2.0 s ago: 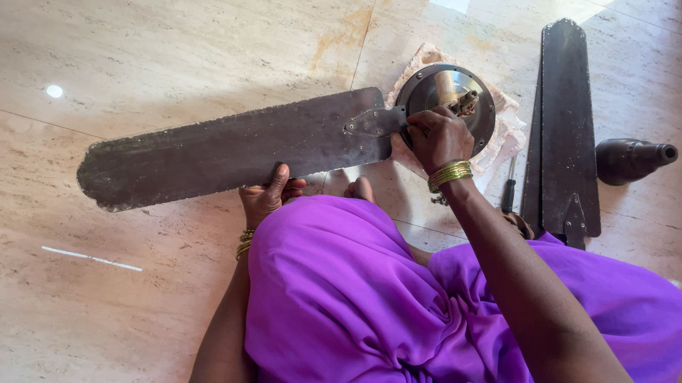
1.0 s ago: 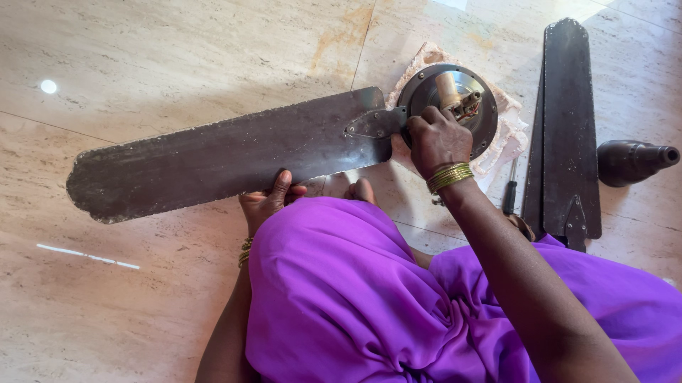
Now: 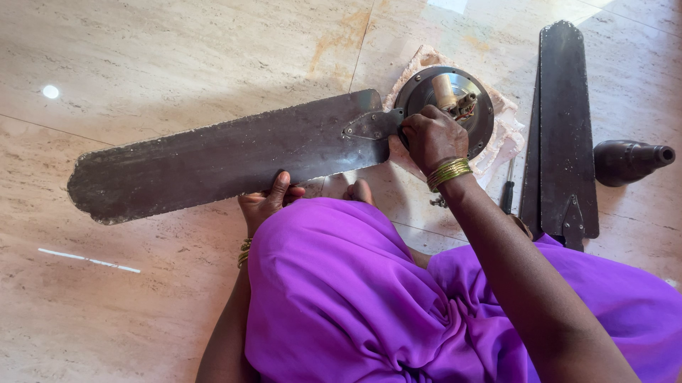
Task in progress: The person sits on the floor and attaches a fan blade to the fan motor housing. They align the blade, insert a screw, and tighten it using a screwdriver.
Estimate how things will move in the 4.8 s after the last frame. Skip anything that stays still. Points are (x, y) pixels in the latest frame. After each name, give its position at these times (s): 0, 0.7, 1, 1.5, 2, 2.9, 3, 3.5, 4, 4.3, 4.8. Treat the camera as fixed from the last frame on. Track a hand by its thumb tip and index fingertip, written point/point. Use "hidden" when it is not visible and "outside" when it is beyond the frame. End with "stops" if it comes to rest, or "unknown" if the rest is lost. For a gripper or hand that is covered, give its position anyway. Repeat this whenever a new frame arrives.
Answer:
dark brown fan blade: (232, 157) (235, 157) (236, 158) (235, 158) (233, 158) (236, 159) (236, 159) (238, 156) (243, 152) stops

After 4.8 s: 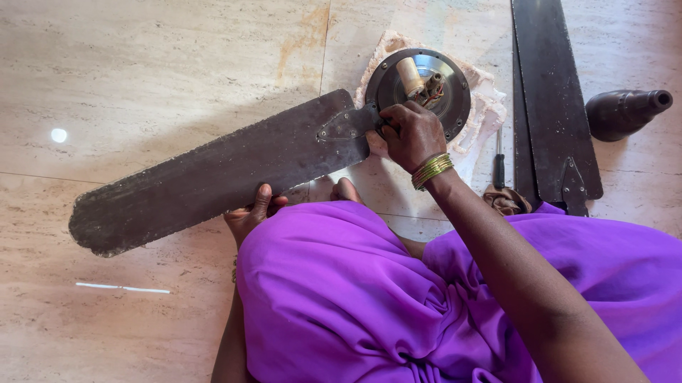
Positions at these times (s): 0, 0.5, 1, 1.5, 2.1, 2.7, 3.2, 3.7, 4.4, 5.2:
right hand: (385, 128)/(384, 117) (383, 121)/(383, 121) (434, 164)/(433, 160) (430, 196)/(421, 191) (416, 188)/(409, 185) (383, 104)/(376, 99) (383, 109)/(378, 103) (379, 105)/(380, 101) (394, 110)/(392, 107) (384, 106)/(385, 105)

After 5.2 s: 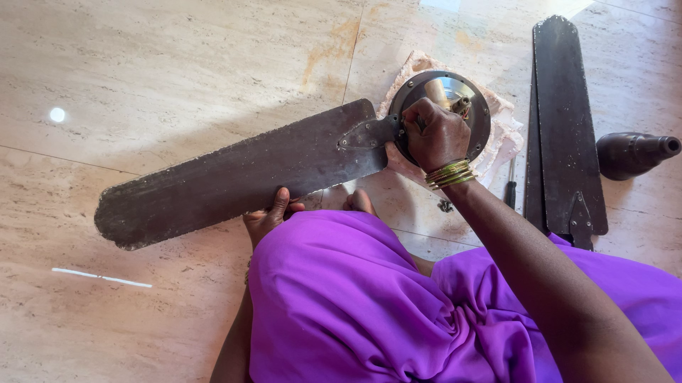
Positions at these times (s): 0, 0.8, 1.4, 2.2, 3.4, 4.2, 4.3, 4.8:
dark brown fan blade: (244, 174) (241, 174) (239, 174) (238, 175) (244, 180) (213, 201) (212, 203) (218, 207)
left hand: (286, 189)/(287, 196) (286, 189)/(288, 198) (287, 188)/(288, 200) (285, 188)/(287, 197) (283, 187)/(284, 196) (229, 217)/(239, 220) (229, 219)/(233, 220) (240, 220)/(244, 222)
right hand: (408, 119)/(410, 117) (400, 115)/(400, 115) (393, 119)/(389, 114) (420, 117)/(412, 121) (397, 105)/(391, 97) (384, 129)/(381, 125) (376, 115)/(371, 117) (367, 109)/(365, 116)

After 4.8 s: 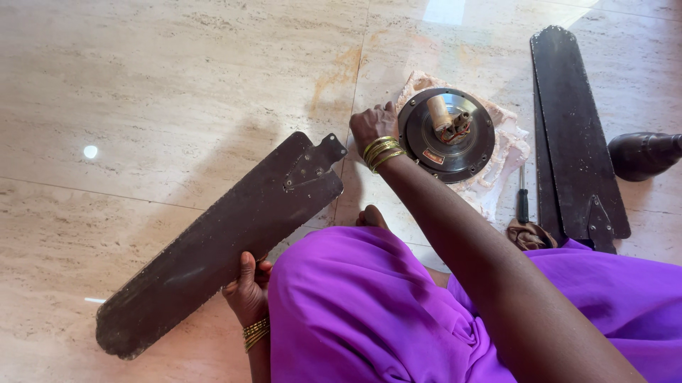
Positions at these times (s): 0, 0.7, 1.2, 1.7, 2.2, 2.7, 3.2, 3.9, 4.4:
dark brown fan blade: (223, 242) (213, 232) (171, 253) (210, 221) (211, 199) (230, 193) (229, 179) (240, 180) (248, 179)
left hand: (245, 253)/(250, 255) (256, 232)/(258, 239) (262, 222)/(265, 228) (272, 198)/(285, 204) (282, 193)/(292, 198) (276, 187)/(284, 192) (284, 176)/(295, 191) (302, 174)/(295, 190) (315, 188)/(282, 199)
right hand: (367, 129)/(366, 137) (426, 160)/(413, 147) (438, 210)/(437, 209) (449, 232)/(444, 228) (442, 235)/(444, 217) (438, 236)/(441, 218) (423, 224)/(428, 213) (380, 166)/(382, 174) (378, 171)/(377, 180)

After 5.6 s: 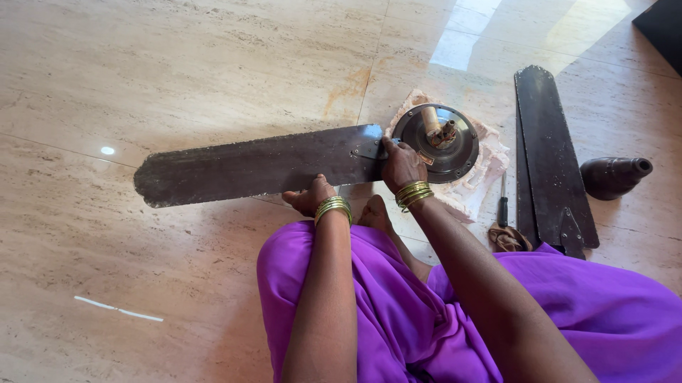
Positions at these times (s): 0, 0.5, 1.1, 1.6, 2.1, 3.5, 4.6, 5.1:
dark brown fan blade: (263, 165) (254, 162) (245, 160) (239, 156) (243, 162) (279, 170) (261, 175) (254, 173)
small metal screw: hidden hidden hidden (403, 150) hidden hidden (401, 171) (417, 178)
left hand: (320, 176)/(291, 189) (325, 155)/(314, 174) (336, 156)/(325, 164) (331, 155)/(311, 175) (328, 157)/(315, 170) (359, 195)/(338, 146) (315, 200)/(340, 133) (308, 173)/(343, 131)
right hand: (395, 157)/(383, 137) (390, 161)/(380, 138) (395, 152)/(395, 148) (409, 150)/(406, 143) (401, 151)/(400, 147) (390, 161)/(391, 153) (403, 175)/(404, 167) (417, 180)/(419, 175)

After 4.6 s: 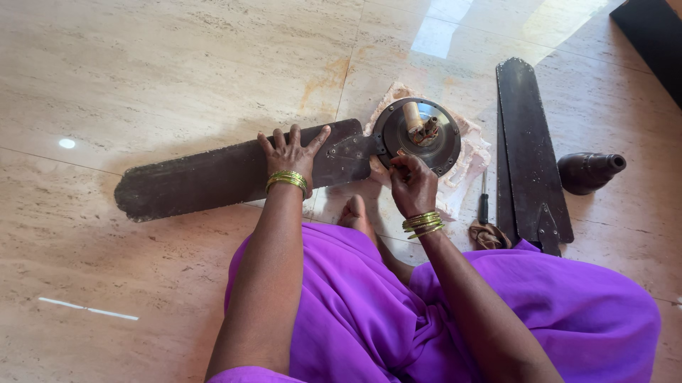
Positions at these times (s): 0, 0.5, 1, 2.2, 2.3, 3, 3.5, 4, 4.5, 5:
small metal screw: (391, 167) (405, 173) (400, 155) hidden hidden hidden hidden hidden hidden (382, 145)
left hand: (302, 196)/(328, 127) (295, 169)/(331, 125) (298, 174)/(329, 127) (304, 169)/(330, 125) stops
right hand: (393, 171)/(394, 162) (405, 175)/(407, 170) (400, 156)/(403, 148) (384, 147)/(386, 145) (386, 148)/(385, 147) (383, 148)/(383, 147) (385, 147)/(385, 146) (385, 145)/(384, 145) (382, 146)/(386, 146) (389, 145)/(384, 143)

